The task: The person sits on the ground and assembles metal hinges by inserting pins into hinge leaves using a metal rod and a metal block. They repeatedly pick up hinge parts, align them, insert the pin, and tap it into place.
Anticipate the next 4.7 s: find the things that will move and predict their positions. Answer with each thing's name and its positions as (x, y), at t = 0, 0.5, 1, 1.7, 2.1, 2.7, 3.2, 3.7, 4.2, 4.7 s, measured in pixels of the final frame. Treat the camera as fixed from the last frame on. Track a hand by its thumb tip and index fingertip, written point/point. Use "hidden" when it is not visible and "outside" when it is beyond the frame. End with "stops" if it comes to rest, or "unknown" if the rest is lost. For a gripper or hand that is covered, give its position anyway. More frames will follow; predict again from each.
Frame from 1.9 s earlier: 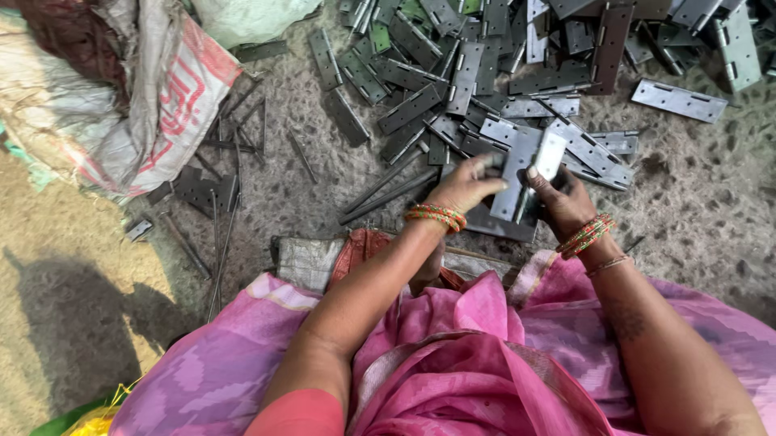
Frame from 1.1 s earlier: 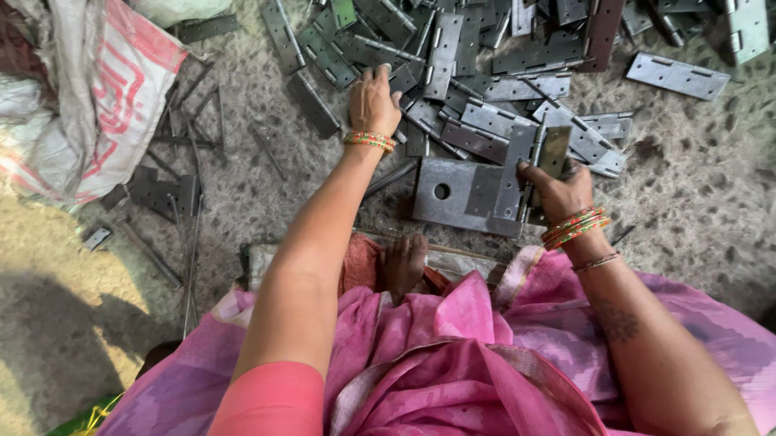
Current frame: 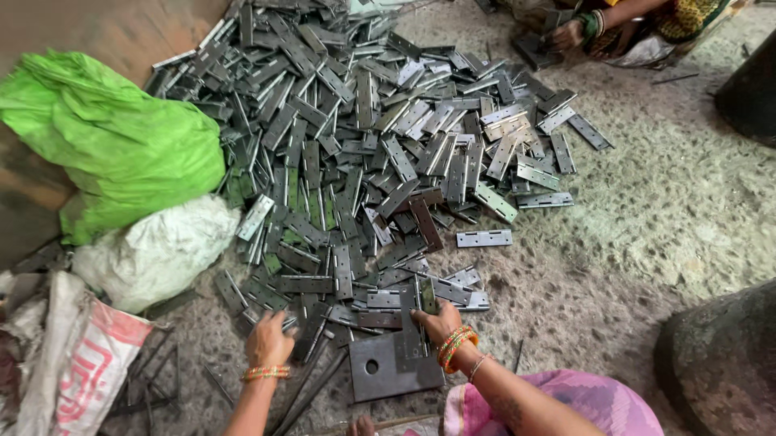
steel hinge with olive leaf: (418, 315) (417, 295) (423, 290) (419, 297) (420, 297) (420, 307) (408, 322) (409, 320) stops
dark grey steel hinge: (279, 322) (265, 388) (317, 341) (337, 333) (340, 339) (358, 350) (368, 331) (398, 324) (384, 324) (379, 336)
left hand: (293, 330)/(285, 314) (272, 381)/(264, 375) (327, 348)/(313, 336) (345, 350)/(328, 335) (348, 356)/(335, 344) (365, 360)/(351, 350) (371, 345)/(352, 338) (402, 348)/(385, 336) (385, 343)/(377, 335) (387, 344)/(383, 331)
right hand: (413, 313)/(420, 308) (412, 294)/(413, 290) (418, 290)/(419, 289) (415, 299)/(419, 296) (415, 299)/(416, 295) (416, 311)/(421, 306) (398, 323)/(416, 316) (387, 328)/(408, 326) (399, 327)/(404, 320) (405, 329)/(406, 327)

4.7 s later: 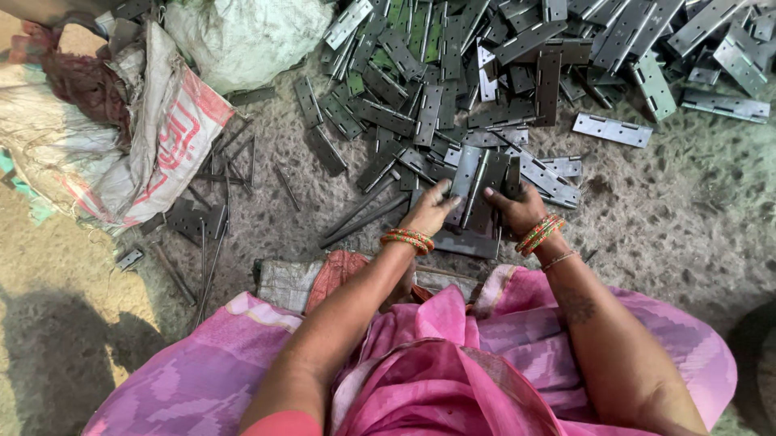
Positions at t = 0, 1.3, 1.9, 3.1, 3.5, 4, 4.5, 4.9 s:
steel hinge with olive leaf: (500, 188) (520, 183) (516, 178) (571, 165) (554, 172) (560, 176) (509, 223) (481, 241)
dark grey steel hinge: (381, 166) (381, 166) (381, 155) (464, 216) (464, 214) (434, 227) (398, 222) (425, 239)
left hand: (459, 201)/(457, 187) (365, 191)/(359, 187) (376, 183)/(370, 167) (434, 230)/(444, 208) (452, 229)/(443, 206) (435, 224)/(428, 204) (404, 206)/(400, 193) (441, 214)/(428, 201)
right hand: (486, 192)/(487, 190) (511, 175)/(515, 169) (504, 174)/(509, 167) (565, 154)/(573, 151) (548, 161)/(552, 162) (565, 161)/(560, 167) (510, 216)/(513, 220) (510, 212)/(480, 218)

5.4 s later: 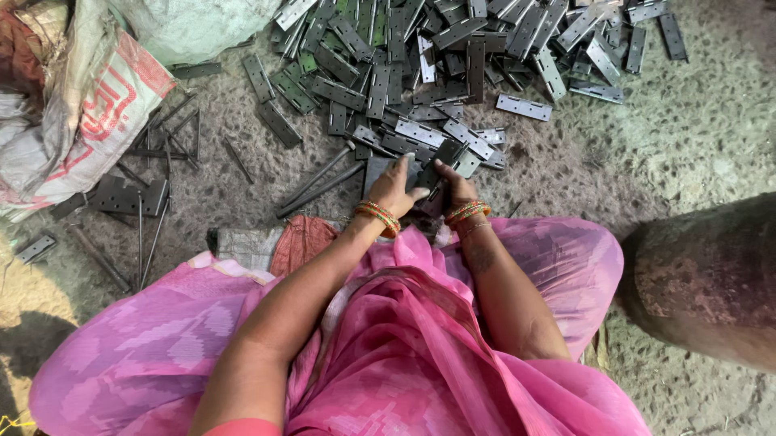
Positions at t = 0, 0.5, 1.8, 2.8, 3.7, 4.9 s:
small metal rod hammer: (315, 176) (315, 176) (326, 173) (329, 171) (346, 157) (436, 131)
left hand: (424, 190)/(410, 156) (404, 188)/(407, 162) (344, 190)/(340, 175) (297, 194)/(297, 188) (348, 166)/(340, 180) (414, 166)/(410, 146)
right hand: (438, 164)/(435, 168) (411, 185)/(416, 166) (420, 181)/(430, 167) stops

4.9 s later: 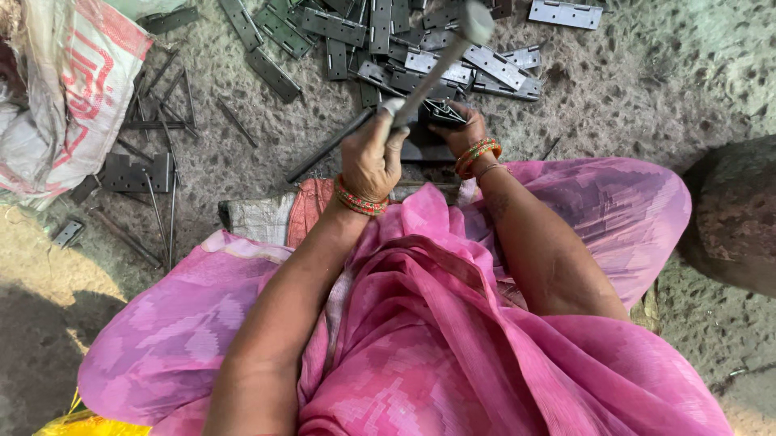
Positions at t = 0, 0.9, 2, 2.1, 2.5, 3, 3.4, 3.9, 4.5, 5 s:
steel hinge with olive leaf: (444, 114) (439, 121) (439, 119) (439, 121) (442, 123) (439, 122) (434, 123) (458, 125) (669, 54) hidden
small metal rod hammer: (430, 75) (418, 117) (389, 117) (393, 99) (404, 119) (392, 124) (280, 118) (288, 142) (297, 144) (300, 143)
left hand: (406, 125)/(398, 100) (409, 144)/(402, 139) (390, 139)/(381, 138) (389, 133)/(381, 126) (401, 141)/(394, 137) (390, 143)/(382, 140) (288, 129)/(292, 143) (313, 161)/(308, 166) (320, 158)/(304, 152) (325, 161)/(312, 156)
right hand: (430, 129)/(434, 109) (427, 138)/(430, 119) (428, 138)/(432, 116) (427, 136)/(435, 111) (430, 136)/(433, 114) (427, 137)/(433, 113) (429, 140)/(438, 119) (456, 123)/(469, 124) (680, 59)/(680, 57) outside

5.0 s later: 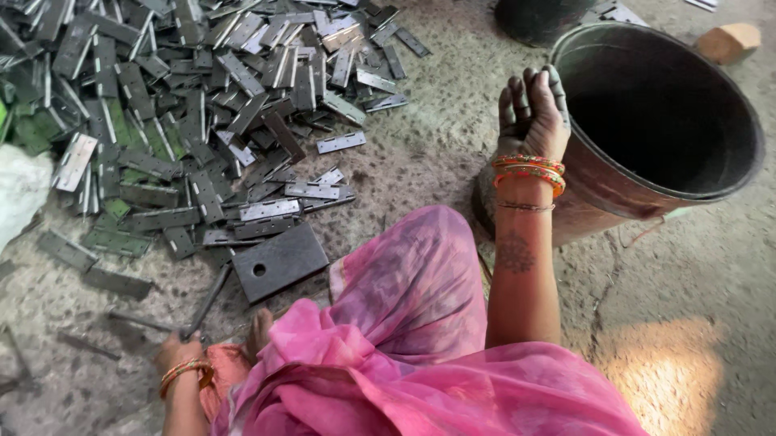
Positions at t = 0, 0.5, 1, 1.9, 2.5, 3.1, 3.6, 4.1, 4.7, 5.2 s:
small metal rod hammer: (150, 325) (132, 341) (116, 320) (145, 316) stops
grey-green steel hinge: (118, 283) (118, 283) (118, 283) (127, 287) (146, 285) (290, 236) (292, 237) (288, 244) (286, 243) (291, 238)
greenish steel hinge: (118, 242) (118, 242) (118, 242) (118, 242) (118, 242) (118, 242) (118, 242) (125, 247) (127, 278) (174, 296)
left hand: (199, 329)/(183, 332) (201, 340)/(191, 342) (185, 321)/(177, 318) (153, 296)/(119, 307) (153, 304)/(148, 301) (301, 265)/(294, 249) (155, 280)/(149, 281) (117, 255)/(88, 237) (126, 284)/(90, 293) (180, 302)/(183, 307)
right hand: (549, 79)/(553, 72) (290, 200)/(290, 200) (291, 221)/(287, 219) (282, 227)/(282, 227) (285, 243)/(283, 243) (286, 240)/(299, 242) (286, 240)/(290, 234) (284, 247)/(291, 243) (282, 247)/(289, 238) (285, 241)/(293, 231)

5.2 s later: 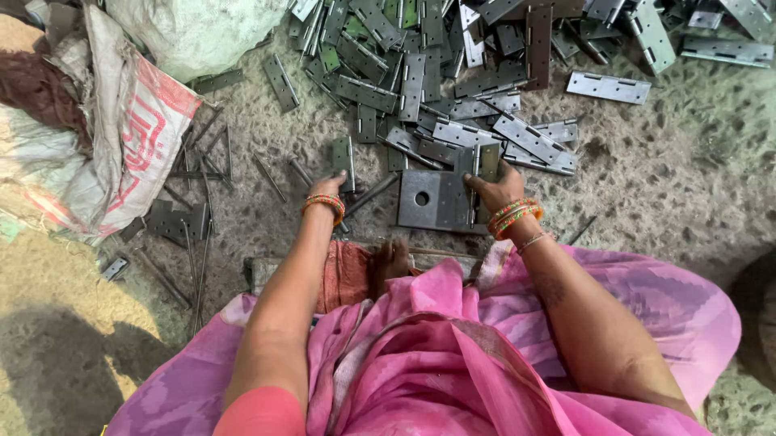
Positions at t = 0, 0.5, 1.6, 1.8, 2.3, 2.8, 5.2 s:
small metal rod hammer: (309, 184) (309, 184) (309, 184) (309, 184) (309, 184) (309, 184) (292, 208)
greenish steel hinge: (343, 165) (306, 116) (444, 203) (444, 189) (446, 188) hidden hidden
left hand: (345, 170)/(346, 175) (335, 146)/(310, 135) (454, 203)/(436, 196) (441, 194)/(429, 188) (443, 192)/(433, 193) (349, 174)/(343, 169) (335, 215)/(320, 211)
right hand: (469, 178)/(483, 168) (479, 169)/(493, 160) (461, 168)/(458, 178) (464, 169)/(457, 175) (459, 182)/(468, 184) (457, 182)/(466, 162) outside

